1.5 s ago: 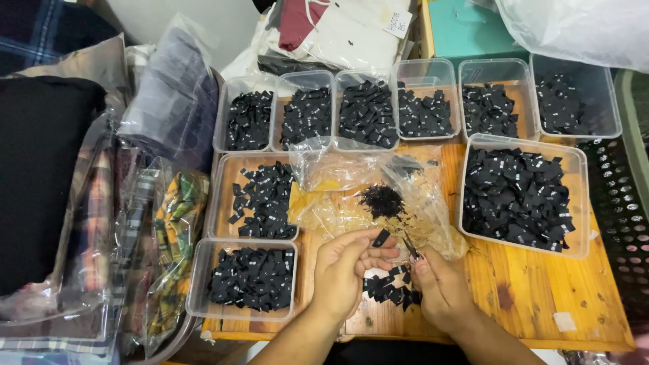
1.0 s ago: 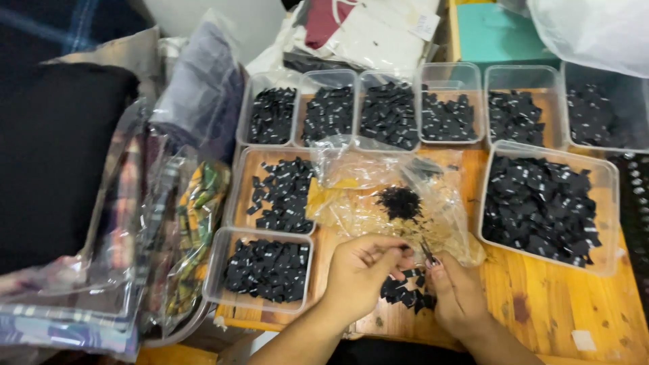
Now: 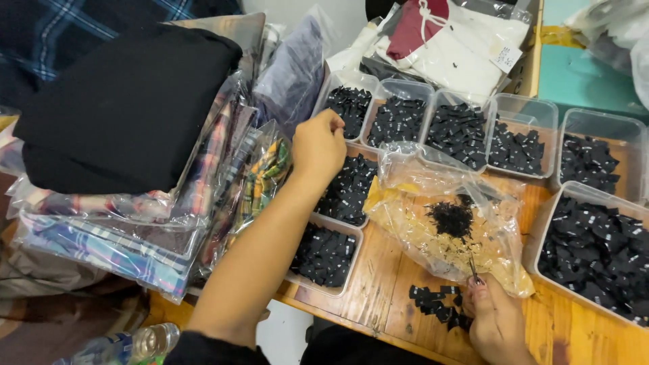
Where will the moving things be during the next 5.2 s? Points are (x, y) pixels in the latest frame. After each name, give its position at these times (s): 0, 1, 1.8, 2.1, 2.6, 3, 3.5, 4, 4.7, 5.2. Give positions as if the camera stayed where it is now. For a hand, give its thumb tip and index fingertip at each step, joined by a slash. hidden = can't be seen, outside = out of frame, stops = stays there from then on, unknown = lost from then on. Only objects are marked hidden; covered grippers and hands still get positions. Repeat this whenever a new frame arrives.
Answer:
small metal thread snips: (475, 276) (480, 277) (487, 287) (488, 287) (489, 288) (488, 290) (484, 287) (502, 288) (502, 289) (485, 284)
left hand: (333, 130)/(342, 127) (435, 308)/(445, 301) (439, 324)/(445, 310) (443, 312)/(441, 311) (440, 316)/(443, 312) (429, 319)/(453, 309) (449, 305)/(443, 304) (463, 291)/(455, 291) (467, 261)/(467, 252) (461, 253)/(466, 240)
right hand: (483, 287)/(468, 291) (489, 291)/(472, 301) (497, 294)/(475, 311) (498, 300)/(475, 312) (496, 298)/(476, 307) (494, 300)/(473, 307) (492, 295)/(471, 310) (509, 299)/(483, 300) (506, 302)/(482, 303) (490, 295)/(475, 305)

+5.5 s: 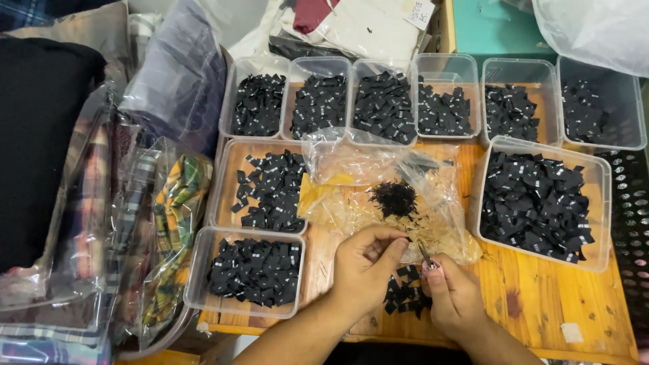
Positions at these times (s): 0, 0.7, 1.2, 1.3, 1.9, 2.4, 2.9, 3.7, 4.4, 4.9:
small metal thread snips: (427, 259) (427, 257) (425, 257) (424, 258) (419, 257) (417, 256) stops
left hand: (406, 244)/(406, 237) (405, 246)/(406, 235) (402, 245)/(401, 234) (401, 245)/(398, 235) (398, 242)/(398, 234) (403, 247)/(398, 239) (403, 245)/(403, 237) (404, 249)/(401, 247) stops
right hand: (434, 271)/(426, 284) (433, 269)/(425, 281) (432, 270)/(424, 280) (432, 270)/(426, 282) (426, 270)/(420, 281) (425, 270)/(415, 274) (424, 271)/(414, 274) (421, 270)/(415, 277) (421, 270)/(417, 282) (425, 270)/(422, 286)

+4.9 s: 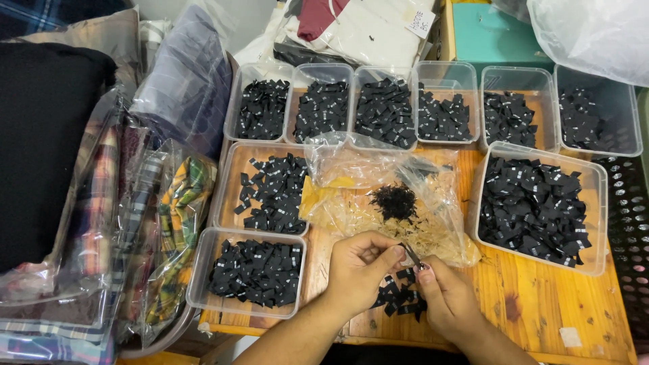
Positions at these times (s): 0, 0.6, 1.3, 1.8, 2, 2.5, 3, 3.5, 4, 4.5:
small metal thread snips: (414, 259) (415, 260) (418, 259) (417, 258) (417, 258) (415, 258) (423, 259) (422, 260) stops
left hand: (404, 253)/(402, 249) (404, 254)/(402, 250) (407, 255)/(405, 250) (404, 249)/(406, 241) (404, 248)/(405, 243) (404, 250)/(405, 245) (406, 251)/(404, 245) (408, 252)/(405, 247) (404, 250)/(412, 234) (411, 250)/(411, 239)

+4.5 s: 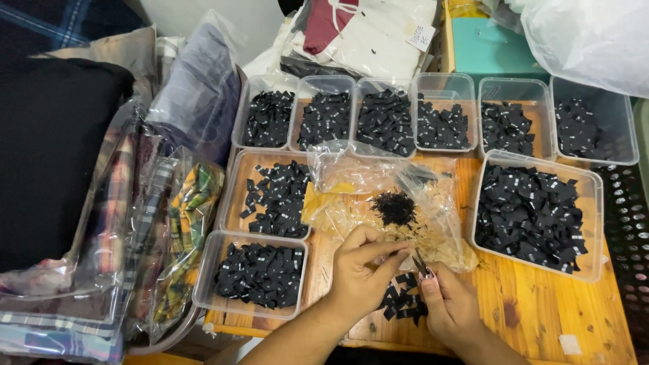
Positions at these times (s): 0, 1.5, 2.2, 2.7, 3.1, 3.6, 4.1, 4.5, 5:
small black fabric label: (400, 251) (393, 238) (391, 240) (395, 245) (393, 244) (399, 246) (398, 246) (398, 249) (401, 253)
left hand: (407, 253)/(406, 242) (396, 249)/(391, 227) (388, 244)/(395, 232) (396, 252)/(395, 240) (392, 250)/(393, 242) (397, 253)/(398, 244) (398, 253)/(398, 245) (395, 252)/(399, 250) (401, 256)/(402, 252)

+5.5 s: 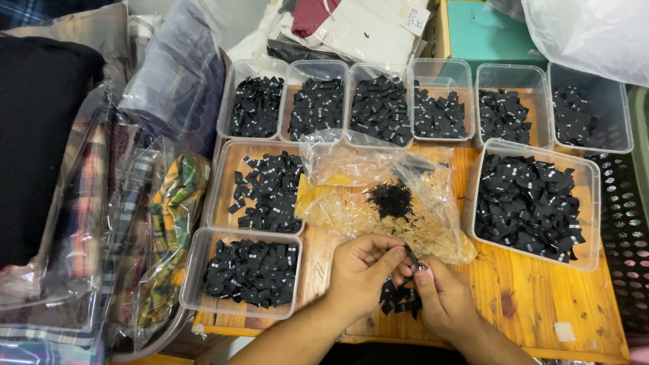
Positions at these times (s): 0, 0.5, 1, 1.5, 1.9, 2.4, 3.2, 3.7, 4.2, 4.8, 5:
right hand: (419, 272)/(411, 279) (420, 273)/(410, 278) (419, 270)/(415, 284) (419, 267)/(413, 281) (419, 270)/(413, 280) (420, 270)/(411, 279) (419, 270)/(413, 280) (419, 272)/(413, 281) (424, 269)/(415, 283) (420, 269)/(418, 285) (425, 267)/(422, 286)

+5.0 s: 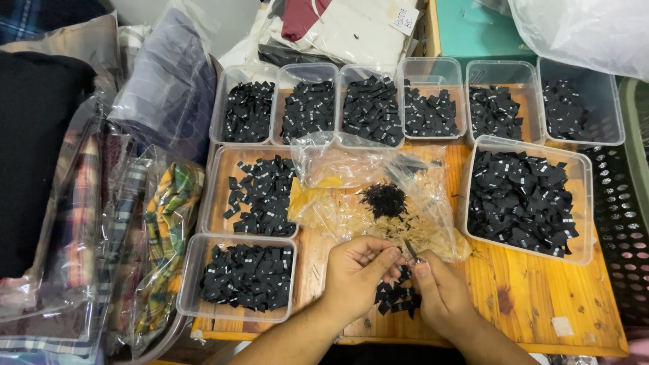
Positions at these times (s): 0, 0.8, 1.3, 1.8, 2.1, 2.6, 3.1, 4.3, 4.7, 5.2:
small black fabric label: (399, 248) (394, 245) (396, 245) (391, 239) (389, 239) (388, 236) (388, 236) hidden (293, 262) hidden
left hand: (397, 253)/(398, 251) (394, 252)/(396, 246) (396, 253)/(397, 246) (385, 248)/(393, 234) (370, 247)/(392, 232) (361, 241)/(389, 230) (356, 238)/(389, 230) (362, 292)/(373, 293) (286, 272)/(285, 261) (241, 142)/(243, 136)
right hand: (419, 266)/(417, 285) (414, 272)/(409, 279) (416, 268)/(411, 281) (424, 262)/(416, 279) (430, 259)/(423, 281) (430, 260)/(423, 283) (429, 261)/(422, 283) (419, 261)/(416, 284) (418, 258)/(412, 273) (422, 257)/(412, 274)

